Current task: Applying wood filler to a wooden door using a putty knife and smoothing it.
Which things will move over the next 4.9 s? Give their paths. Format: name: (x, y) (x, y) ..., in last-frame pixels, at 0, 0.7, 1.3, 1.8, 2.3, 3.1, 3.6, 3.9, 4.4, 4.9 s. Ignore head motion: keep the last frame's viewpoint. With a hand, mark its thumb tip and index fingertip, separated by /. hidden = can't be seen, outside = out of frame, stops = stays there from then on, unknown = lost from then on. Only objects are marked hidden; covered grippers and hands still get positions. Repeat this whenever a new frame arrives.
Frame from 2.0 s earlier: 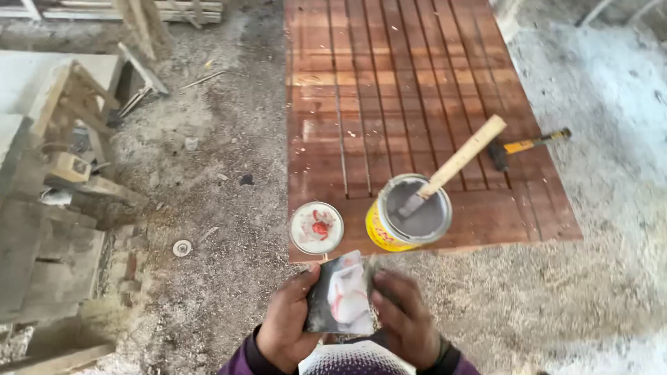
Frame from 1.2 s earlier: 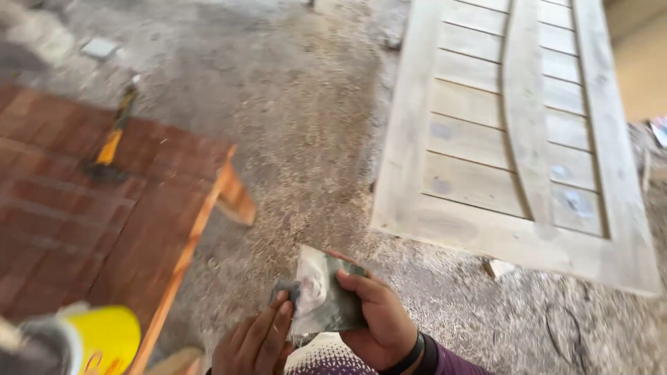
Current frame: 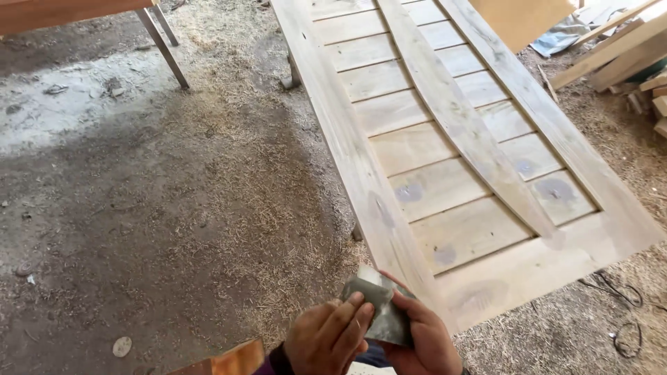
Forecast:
large metal scraper plate with filler: (365, 295) (265, 131) (235, 41) outside outside outside outside outside outside outside
small metal putty scraper: (389, 315) (284, 95) outside outside outside outside outside outside outside outside
left hand: (364, 338)/(364, 302) (245, 115)/(274, 114) (222, 31)/(237, 42) outside outside outside outside outside outside outside
right hand: (396, 290)/(374, 270) (292, 130)/(277, 111) (244, 13)/outside outside outside outside outside outside outside outside

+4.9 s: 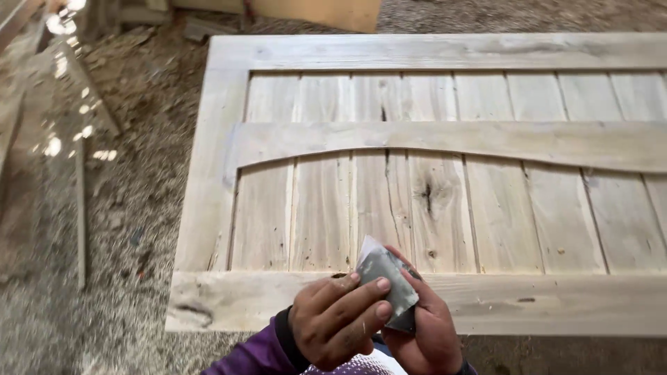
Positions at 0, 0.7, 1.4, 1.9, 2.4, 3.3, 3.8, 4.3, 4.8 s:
large metal scraper plate with filler: (388, 283) (278, 302) (244, 291) (258, 285) (212, 283) (253, 286) (247, 254) (226, 247) (232, 250)
small metal putty scraper: (401, 318) (280, 316) (233, 302) (219, 309) (289, 325) (290, 297) (283, 309) (350, 286) (350, 295)
left hand: (369, 344)/(377, 296) (275, 270)/(290, 282) (242, 262)/(260, 277) (255, 252)/(273, 266) (178, 304)/(221, 275) (249, 254)/(266, 269) (229, 236)/(245, 245) (204, 225)/(223, 232) (211, 227)/(228, 234)
right hand: (411, 273)/(388, 249) (294, 347)/(304, 331) (244, 319)/(232, 294) (210, 331)/(203, 317) (317, 321)/(322, 294) (283, 327)/(276, 308) (278, 331)/(269, 309) (350, 305)/(334, 286) (349, 315)/(341, 293)

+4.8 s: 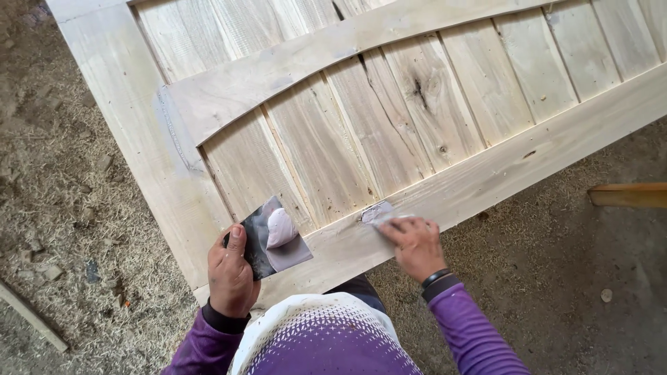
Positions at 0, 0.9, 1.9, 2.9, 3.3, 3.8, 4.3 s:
large metal scraper plate with filler: (272, 237) (269, 243) (264, 245) (262, 250) (257, 254) (261, 250) (253, 273)
small metal putty scraper: (390, 221) (385, 216) (374, 234) (382, 234) (380, 218) (387, 240) (399, 184)
left hand: (234, 226)/(256, 223) (231, 230)/(255, 230) (228, 229)/(252, 228) (225, 234)/(251, 230) (219, 239)/(243, 237) (222, 235)/(247, 230) (213, 278)/(235, 261)
right hand: (397, 238)/(380, 223) (385, 243)/(368, 226) (363, 259)/(356, 228) (389, 247)/(370, 234) (376, 240)/(364, 222) (399, 259)/(372, 242) (420, 193)/(391, 199)

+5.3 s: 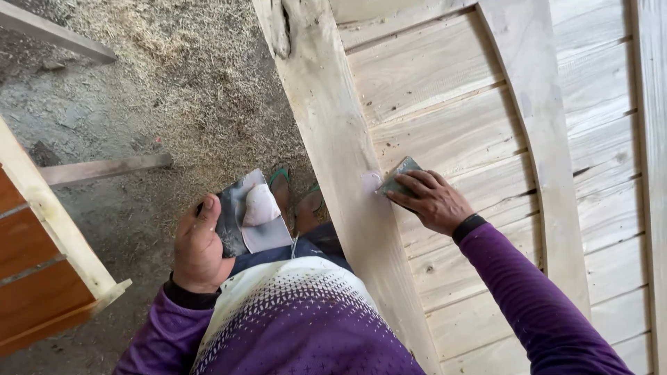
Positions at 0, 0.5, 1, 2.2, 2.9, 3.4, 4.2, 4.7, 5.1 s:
large metal scraper plate with filler: (250, 216) (263, 232) (266, 229) (231, 130) outside outside outside outside outside
small metal putty scraper: (401, 179) (412, 224) hidden (411, 229) (277, 7) outside (262, 6) (273, 51) (268, 27)
left hand: (206, 197)/(231, 199) (224, 212)/(250, 212) (227, 205)/(251, 209) (190, 86)/(220, 94) outside outside outside outside outside
right hand: (413, 202)/(387, 193) (418, 239)/(393, 228) (396, 246)/(382, 234) (420, 216)/(410, 206) (241, 18)/outside outside (233, 8)/outside (243, 49)/(275, 27) (248, 69)/(276, 58)

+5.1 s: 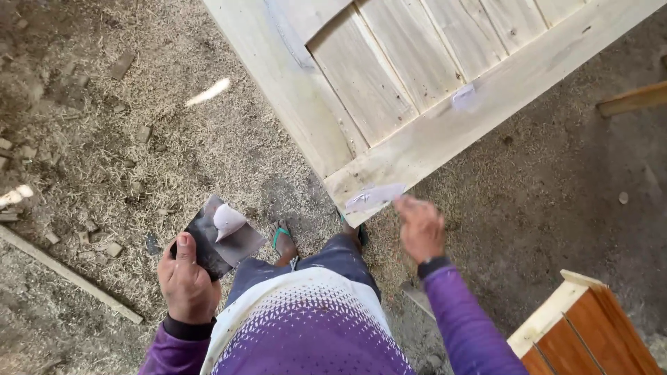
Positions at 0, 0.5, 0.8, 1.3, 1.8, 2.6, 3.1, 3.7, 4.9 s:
large metal scraper plate with filler: (219, 236) (222, 244) (219, 243) (217, 250) (221, 247) (218, 245) (217, 245) (214, 245) (180, 256)
small metal putty scraper: (382, 207) (365, 217) (374, 204) (402, 204) (363, 215) (389, 215) (396, 211) (420, 191) (359, 166)
left hand: (179, 236)/(206, 240) (183, 238)/(208, 232) (178, 239)/(205, 234) (176, 248)/(199, 244) (179, 245)/(204, 244) (211, 260)/(193, 242) (211, 260)/(187, 239) (209, 256)/(189, 256) (135, 262)/(165, 252)
right hand: (410, 215)/(393, 198) (361, 239)/(349, 215) (376, 224)/(356, 206) (395, 220)/(385, 199) (368, 239)/(349, 222) (393, 227)/(378, 217) (408, 222)/(386, 211) (427, 208)/(407, 189) (368, 185)/(348, 170)

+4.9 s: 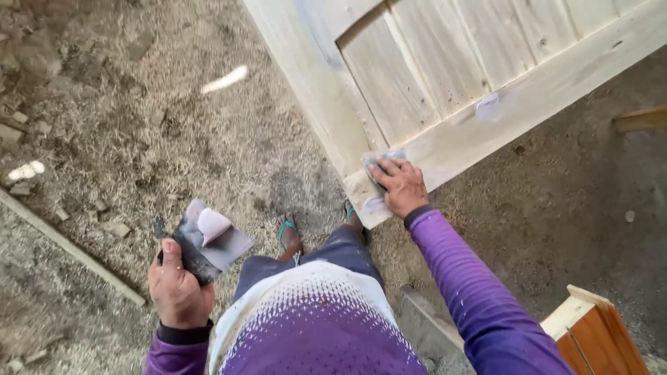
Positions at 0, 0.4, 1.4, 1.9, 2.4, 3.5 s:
large metal scraper plate with filler: (207, 242) (211, 238) (212, 222) (245, 144) (278, 12) (241, 21)
small metal putty scraper: (384, 167) (372, 159) (401, 137) (402, 141) (378, 162) (358, 168)
left hand: (165, 244)/(193, 237) (167, 238)/(192, 229) (199, 227)/(194, 221) (223, 138)/(233, 140) outside outside/(241, 1)
right hand: (391, 186)/(372, 170) (381, 176)/(363, 159) (400, 125)/(387, 134) (412, 144)/(396, 143) (367, 177)/(363, 154) (348, 178)/(351, 155)

